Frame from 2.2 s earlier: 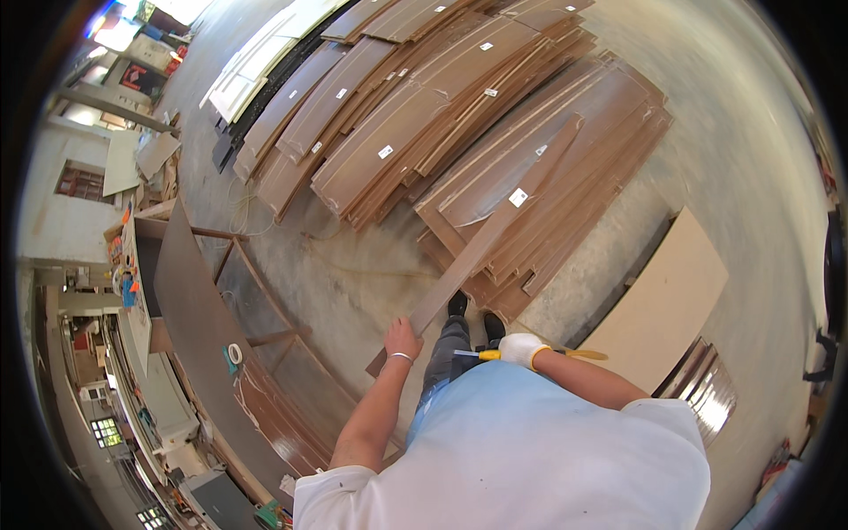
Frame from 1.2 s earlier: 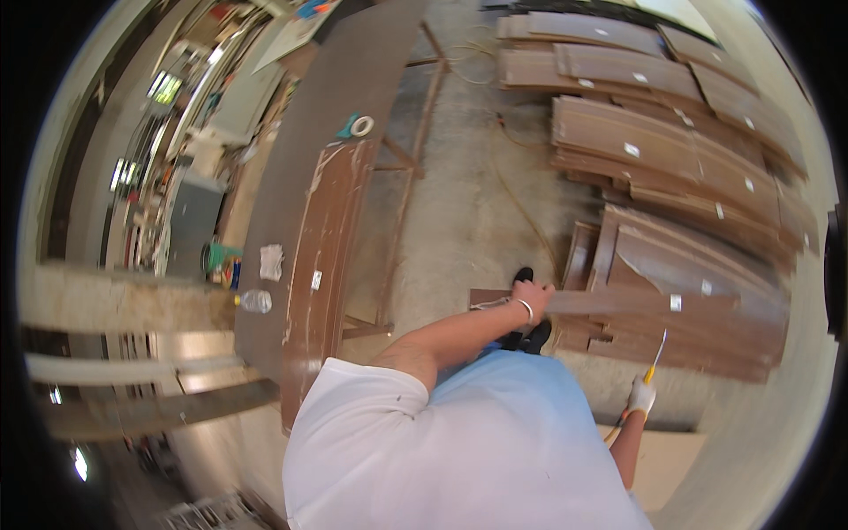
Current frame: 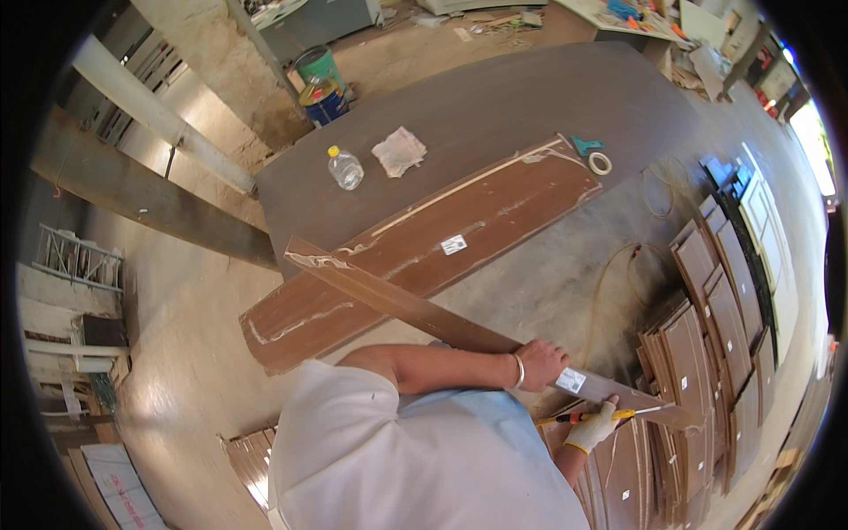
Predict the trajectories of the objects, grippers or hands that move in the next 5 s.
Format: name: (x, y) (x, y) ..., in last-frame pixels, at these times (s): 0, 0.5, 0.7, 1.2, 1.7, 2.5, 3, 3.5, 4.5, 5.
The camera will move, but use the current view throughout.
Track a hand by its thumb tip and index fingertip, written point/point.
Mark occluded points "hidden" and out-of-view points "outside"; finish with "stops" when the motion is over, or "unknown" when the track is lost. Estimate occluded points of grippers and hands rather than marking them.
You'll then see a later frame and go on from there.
narrow brown wooden strip: (501, 348) (428, 210) (400, 194) (420, 188) (461, 171) hidden hidden hidden hidden hidden
brown panel with peeling film strand: (624, 488) (624, 488) (624, 488) (624, 488) (624, 488) (624, 488) (626, 489) (609, 496) (608, 484) (632, 460)
yellow air blow gun with hose: (623, 415) (597, 436) (563, 445) (533, 480) (495, 503) (482, 481) (515, 471) (511, 461) (531, 471) outside
left hand: (541, 381)/(557, 363) (400, 226)/(405, 202) (379, 215)/(380, 194) (387, 212)/(386, 199) (434, 197)/(434, 185) (554, 368)/(555, 361) (611, 427)/(628, 416) (576, 440)/(594, 428) (571, 410)/(560, 406) (606, 338)/(592, 340)
right hand: (615, 398)/(615, 396) (581, 425)/(597, 422) (548, 442)/(569, 434) (521, 474)/(535, 473) (489, 490)/(497, 493) (485, 478)/(476, 476) (518, 467)/(517, 468) (514, 457)/(512, 458) (530, 473)/(516, 474) outside

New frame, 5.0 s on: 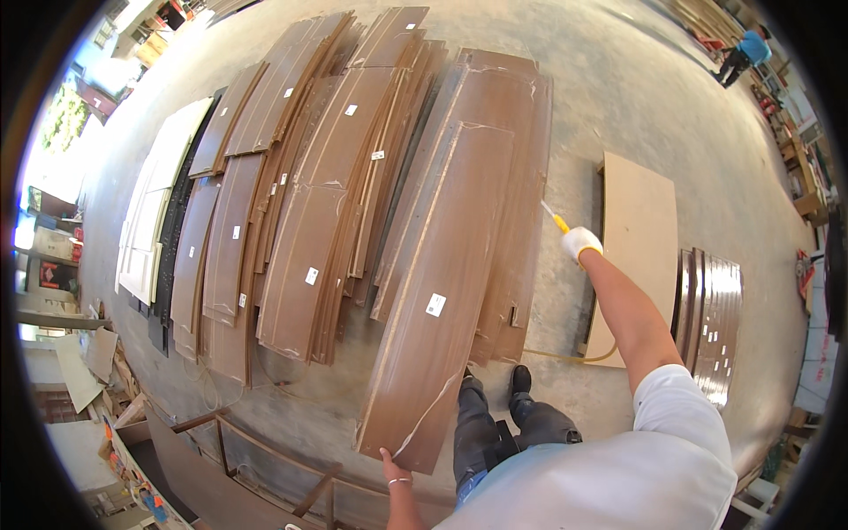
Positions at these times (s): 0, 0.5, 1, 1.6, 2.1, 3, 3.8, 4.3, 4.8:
brown panel with peeling film strand: (436, 302) (412, 292) (426, 280) (425, 303) (439, 323) (432, 326) (424, 366) (426, 380) (425, 377)
yellow air blow gun with hose: (562, 225) (521, 237) (552, 245) (553, 219) (553, 196) (515, 274) (472, 461) (440, 469) (474, 471)
left hand: (378, 445)/(390, 438) (329, 446)/(341, 455) (324, 459)/(308, 459) (336, 476)/(326, 473) (352, 508)/(345, 510) (354, 494)/(350, 499) (388, 473)/(382, 463) (381, 470)/(388, 463) (389, 467)/(391, 459)
right hand: (567, 241)/(569, 247) (535, 252)/(536, 259) (561, 261)/(560, 267) (563, 237)/(561, 243) (559, 212)/(561, 219) (531, 282)/(532, 284) (491, 468)/(495, 462) (459, 472)/(463, 462) (492, 476)/(496, 467)

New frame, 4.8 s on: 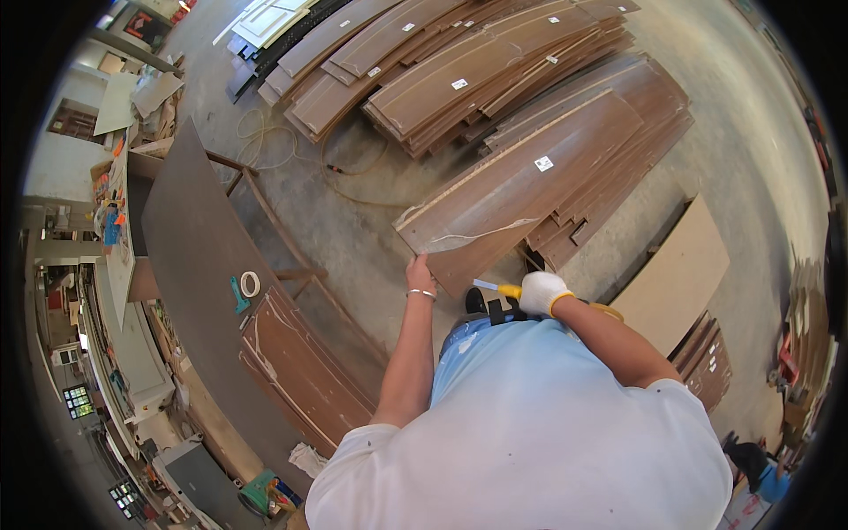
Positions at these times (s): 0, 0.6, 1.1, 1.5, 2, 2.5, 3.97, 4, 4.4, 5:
brown panel with peeling film strand: (533, 175) (536, 181) (531, 180) (562, 169) (541, 209) (463, 244) (406, 485) (407, 485) (406, 499) (386, 465)
yellow air blow gun with hose: (510, 290) (576, 231) (596, 245) (620, 194) (606, 176) (528, 137) (343, 375) (346, 376) (408, 329) (548, 285)
left hand: (422, 250)/(426, 249) (424, 260)/(420, 266) (407, 257)/(404, 281) (423, 259)/(417, 286) (433, 325)/(443, 343) (428, 443)/(442, 434) outside outside (499, 518)/(506, 523) (435, 484)/(423, 496)
right hand: (527, 303)/(530, 301) (580, 246)/(582, 249) (596, 249)/(596, 255) (609, 193)/(599, 199) (588, 175)/(582, 183) (507, 147)/(498, 154) (357, 383)/(359, 379) (359, 384)/(361, 378) (427, 341)/(420, 335) (540, 297)/(541, 294)

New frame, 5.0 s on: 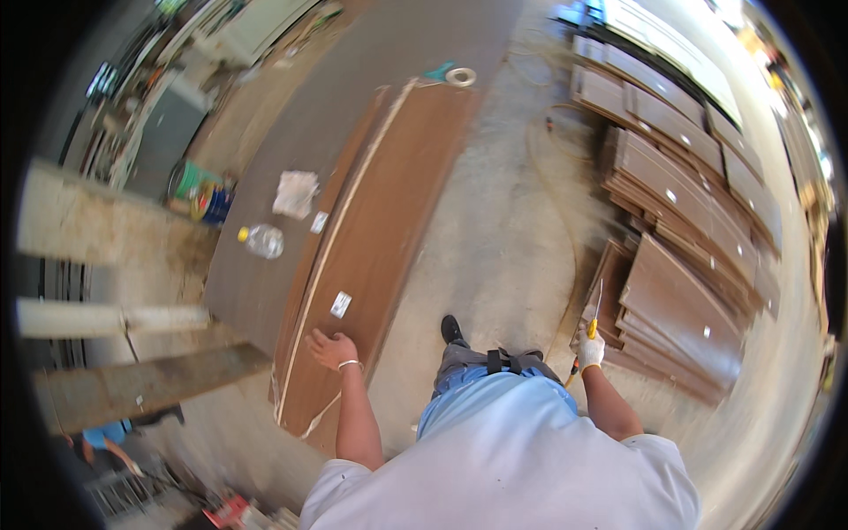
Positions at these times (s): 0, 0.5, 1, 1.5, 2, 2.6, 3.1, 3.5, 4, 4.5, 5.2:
brown panel with peeling film strand: (364, 265) (404, 120) stops
wide glossy brown panel: (689, 315) (689, 315) (689, 315) (689, 315) (681, 307) (687, 305) (690, 308) (699, 306) (684, 303) (663, 302) (685, 300)
yellow air blow gun with hose: (592, 329) (594, 415) (591, 378) (614, 344) (606, 334) (636, 274) (615, 351) (646, 353) (665, 379) (687, 374) (676, 352)
left hand: (336, 337)/(314, 331) (498, 295)/(496, 286) (523, 277)/(520, 279) (594, 277)/(592, 278) (600, 289)/(599, 288) (606, 278)/(599, 275) (614, 275)/(605, 275) (601, 264)/(590, 261) (524, 201)/(503, 212) (491, 205)/(464, 216) (505, 214)/(479, 226)
right hand: (581, 328)/(580, 329) (587, 414)/(582, 413) (588, 383)/(582, 385) (615, 349)/(607, 356) (608, 339)/(600, 345) (637, 281)/(632, 290) (616, 352)/(609, 359) (647, 356)/(641, 362) (660, 381)/(654, 384) (681, 375)/(677, 379) (672, 355)/(667, 358)

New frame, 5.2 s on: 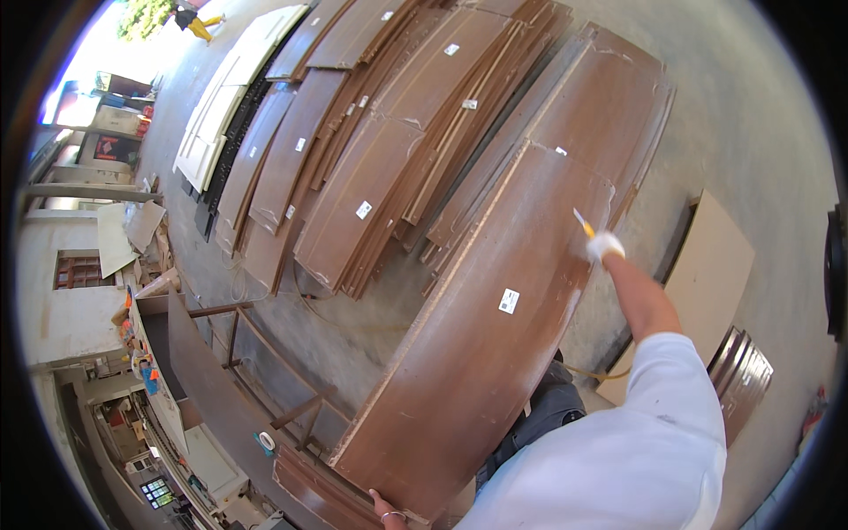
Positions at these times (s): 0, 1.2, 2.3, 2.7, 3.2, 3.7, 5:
wide glossy brown panel: (488, 325) (497, 365) (492, 434) (459, 469) (430, 523) (420, 529) (391, 517)
yellow air blow gun with hose: (588, 231) (596, 385) (595, 272) (435, 310) (344, 461) (341, 480) (384, 515)
left hand: (369, 486)/(381, 488) (398, 488)/(407, 490) outside outside outside outside outside
right hand: (589, 245)/(593, 247) (599, 390)/(595, 384) (577, 286)/(572, 288) (427, 331)/(428, 336) (354, 471)/(357, 465) (349, 489)/(353, 480) (395, 521)/(394, 511)

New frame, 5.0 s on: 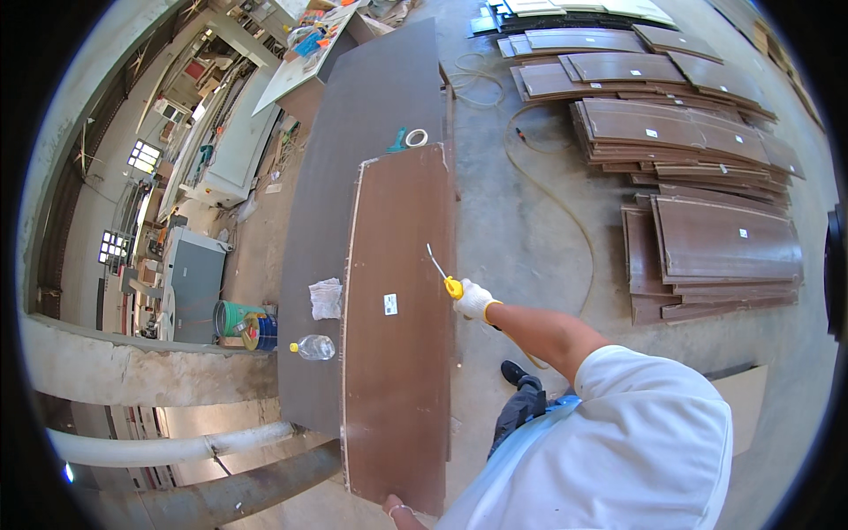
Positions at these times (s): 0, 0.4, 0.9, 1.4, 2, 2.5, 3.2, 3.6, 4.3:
wide glossy brown panel: (398, 318) (420, 330) (418, 321) (395, 294) (387, 276) (389, 274) (419, 264) (424, 273) (424, 273)
yellow air blow gun with hose: (453, 288) (609, 298) (572, 364) (540, 325) (516, 310) (521, 317) (511, 320) (527, 326) (552, 343)
left hand: (391, 488)/(390, 494) (420, 412)/(398, 409) (459, 320)/(439, 301) (458, 280)/(443, 256) (382, 276)/(365, 265) (354, 257)/(350, 259) (356, 271)/(353, 275) (359, 293)/(356, 297) (333, 337)/(332, 341)
right hand: (458, 303)/(464, 295) (603, 311)/(604, 309) (582, 368)/(581, 362) (544, 328)/(548, 324) (522, 312)/(525, 308) (519, 321)/(527, 319) (520, 334)/(521, 330) (534, 339)/(534, 334) (562, 351)/(562, 348)

